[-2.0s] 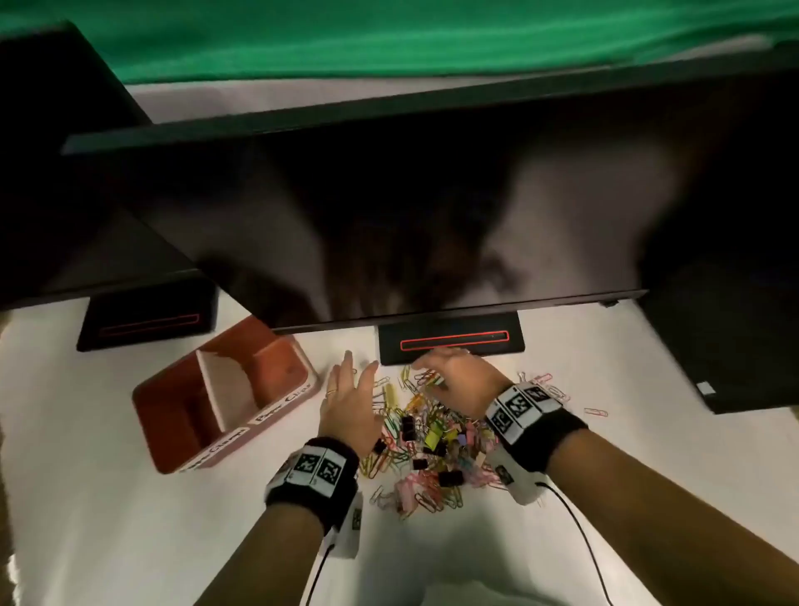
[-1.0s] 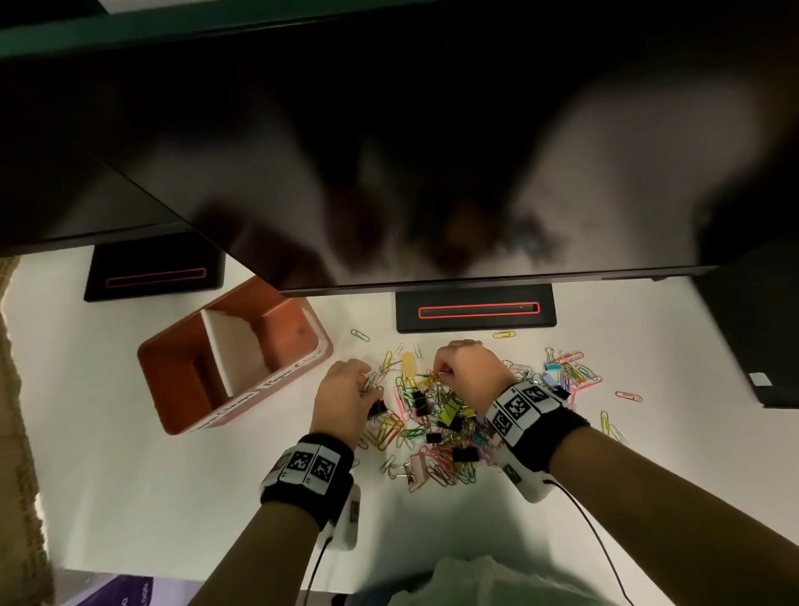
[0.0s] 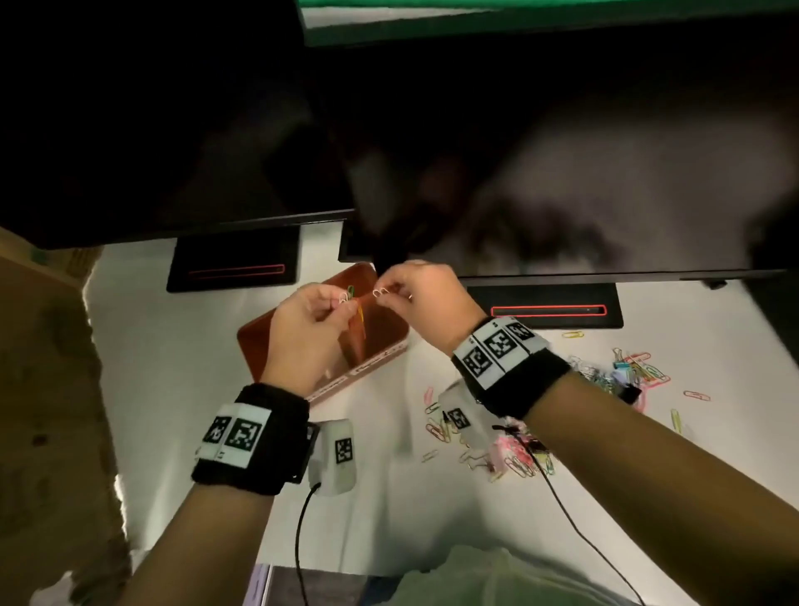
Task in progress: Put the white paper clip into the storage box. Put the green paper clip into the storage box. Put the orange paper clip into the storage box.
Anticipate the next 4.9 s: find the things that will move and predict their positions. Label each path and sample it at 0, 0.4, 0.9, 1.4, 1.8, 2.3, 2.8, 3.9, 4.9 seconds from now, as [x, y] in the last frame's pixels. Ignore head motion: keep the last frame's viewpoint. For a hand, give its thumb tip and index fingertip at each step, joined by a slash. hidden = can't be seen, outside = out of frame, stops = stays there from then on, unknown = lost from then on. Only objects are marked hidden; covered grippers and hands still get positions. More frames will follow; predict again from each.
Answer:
white paper clip: [378, 292] [389, 321] stops
green paper clip: [435, 331] [435, 331] [430, 334] [468, 329] hidden hidden hidden [364, 303] [364, 303]
black binder clip: [454, 412] [454, 412] [454, 412] [454, 412] [454, 412] [454, 412] [454, 412] [450, 413] [435, 379]
left hand: [353, 305]/[350, 300] [417, 390]/[419, 364] [435, 394]/[440, 385] [432, 399]/[431, 392] [452, 464]/[439, 395] [432, 414]/[437, 408] [420, 404]/[429, 396] [430, 446]/[425, 445] [448, 499]/[449, 497]
right hand: [380, 295]/[376, 285] [446, 314]/[442, 302] [439, 338]/[429, 323] [479, 326]/[467, 327] [477, 402]/[476, 406] [485, 390]/[466, 381] [473, 375]/[466, 376] [451, 420]/[443, 411] [476, 426]/[469, 419]

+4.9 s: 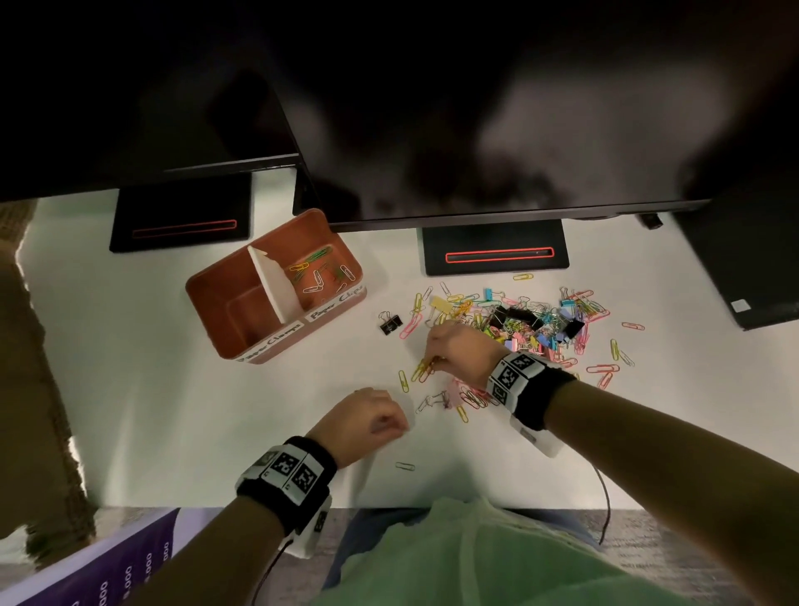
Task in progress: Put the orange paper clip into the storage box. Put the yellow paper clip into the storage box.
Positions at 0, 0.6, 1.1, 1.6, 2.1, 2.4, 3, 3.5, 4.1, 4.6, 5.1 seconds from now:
orange paper clip: hidden hidden [418, 333] [408, 334] [408, 303] [319, 253] hidden hidden hidden hidden hidden
left hand: [404, 431]/[405, 429] [398, 418]/[397, 421] [403, 386]/[402, 388] [394, 364]/[398, 367] [372, 326]/[379, 318] [305, 275]/[300, 255] [442, 317]/[440, 278] [418, 298]/[419, 283] [456, 287]/[458, 280] [449, 312]/[448, 305] [441, 309]/[442, 313]
right hand: [431, 363]/[425, 359] [433, 357]/[429, 356] [428, 328]/[421, 326] [419, 327]/[414, 329] [409, 301]/[409, 302] [320, 258]/[319, 239] [525, 277]/[521, 269] [504, 299]/[502, 286] [518, 294]/[511, 297] [476, 310]/[471, 314] [482, 309]/[470, 307]

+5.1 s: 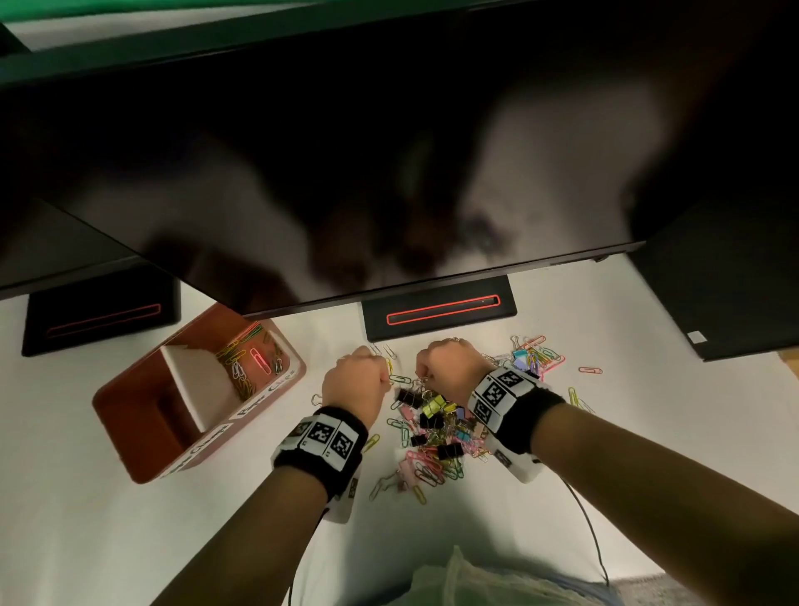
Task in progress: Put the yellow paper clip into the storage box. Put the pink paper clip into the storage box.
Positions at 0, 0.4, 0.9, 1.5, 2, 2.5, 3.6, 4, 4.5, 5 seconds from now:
yellow binder clip: [373, 367] [373, 367] [373, 367] [359, 368] [345, 363] [329, 357] stops
left hand: [386, 379]/[388, 383] [347, 381]/[342, 383] [350, 392]/[355, 396] [346, 382]/[351, 375] [221, 367]/[216, 350] [362, 378]/[363, 346] [355, 380]/[359, 380] [347, 379]/[355, 378] [367, 436]/[367, 423] [366, 440]/[366, 439]
right hand: [429, 374]/[418, 371] [424, 369]/[418, 374] [394, 376]/[389, 375] [400, 376]/[392, 378] [225, 362]/[229, 336] [417, 359]/[402, 351] [388, 379]/[380, 376] [393, 373]/[386, 378] [420, 396]/[408, 394] [403, 397]/[393, 393]

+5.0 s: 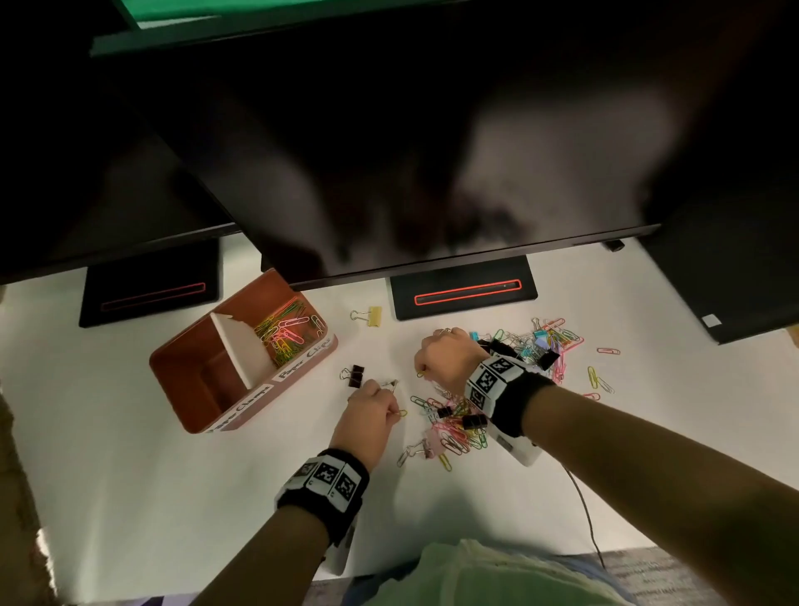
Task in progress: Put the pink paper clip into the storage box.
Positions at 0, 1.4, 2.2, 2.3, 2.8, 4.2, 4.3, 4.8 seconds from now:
yellow paper clip: [398, 415] hidden [345, 358] [296, 330] hidden hidden hidden hidden
left hand: [394, 410]/[395, 410] [418, 406]/[423, 391] [348, 364]/[345, 361] [300, 339]/[294, 333] [322, 346]/[327, 323] [423, 356]/[421, 334] [438, 371]/[432, 350] [435, 380]/[426, 353]
right hand: [430, 370]/[419, 368] [433, 401]/[435, 398] [385, 339]/[384, 337] [337, 322]/[337, 319] [347, 330]/[340, 321] [525, 336]/[532, 332] [521, 339]/[527, 332] [465, 357]/[438, 337]

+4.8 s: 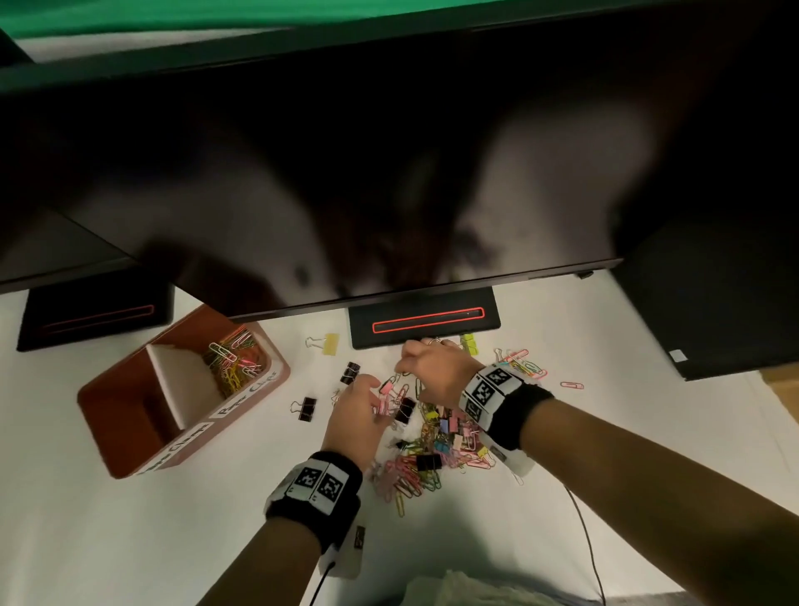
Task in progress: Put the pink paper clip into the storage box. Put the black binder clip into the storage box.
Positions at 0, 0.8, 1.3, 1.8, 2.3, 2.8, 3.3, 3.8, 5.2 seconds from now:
pink paper clip: hidden [374, 407] [365, 412] [363, 410] [228, 358] hidden hidden hidden hidden
black binder clip: [404, 410] [404, 410] [404, 410] [404, 410] [404, 410] [403, 413] [401, 416] [381, 406] [340, 393]
left hand: [390, 415]/[381, 385] [365, 412]/[373, 404] [354, 415]/[363, 413] [354, 413]/[360, 411] [224, 370]/[226, 362] [210, 376]/[220, 349] [401, 439]/[413, 399] [370, 414]/[385, 396] [314, 420]/[323, 403]
right hand: [421, 391]/[396, 368] [416, 385]/[410, 384] [392, 386]/[390, 382] [401, 393]/[394, 387] [352, 375]/[348, 378] [233, 374]/[230, 351] [437, 444]/[424, 412] [459, 425]/[457, 413] [417, 400]/[424, 379]

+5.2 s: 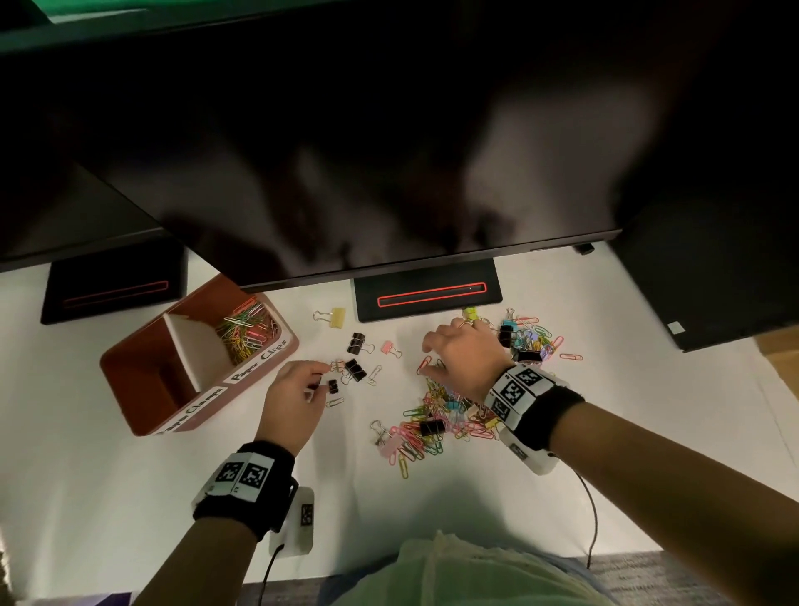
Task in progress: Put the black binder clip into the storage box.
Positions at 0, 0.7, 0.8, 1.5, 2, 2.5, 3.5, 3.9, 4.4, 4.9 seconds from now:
black binder clip: [431, 427] [431, 427] [431, 427] [431, 427] [431, 427] [431, 427] [431, 427] [436, 433] [457, 377] hidden
pink binder clip: [388, 445] [388, 445] [388, 445] [388, 445] [388, 445] [388, 445] [388, 445] [392, 444] [357, 404] [349, 392]
left hand: [322, 386]/[330, 371] [335, 399]/[339, 403] [343, 403]/[347, 405] [366, 382]/[365, 386] [326, 366]/[326, 369] [206, 340]/[203, 335] [303, 406]/[303, 386] [396, 461]/[403, 426] [369, 419]/[359, 397] [367, 409]/[348, 388]
right hand: [420, 367]/[427, 348] [426, 371]/[422, 369] [420, 366]/[415, 365] [427, 379]/[411, 379] [404, 366]/[396, 373] [208, 329]/[197, 311] [362, 373]/[358, 356] [430, 451]/[410, 411] [457, 385]/[450, 371] [431, 417]/[426, 390]

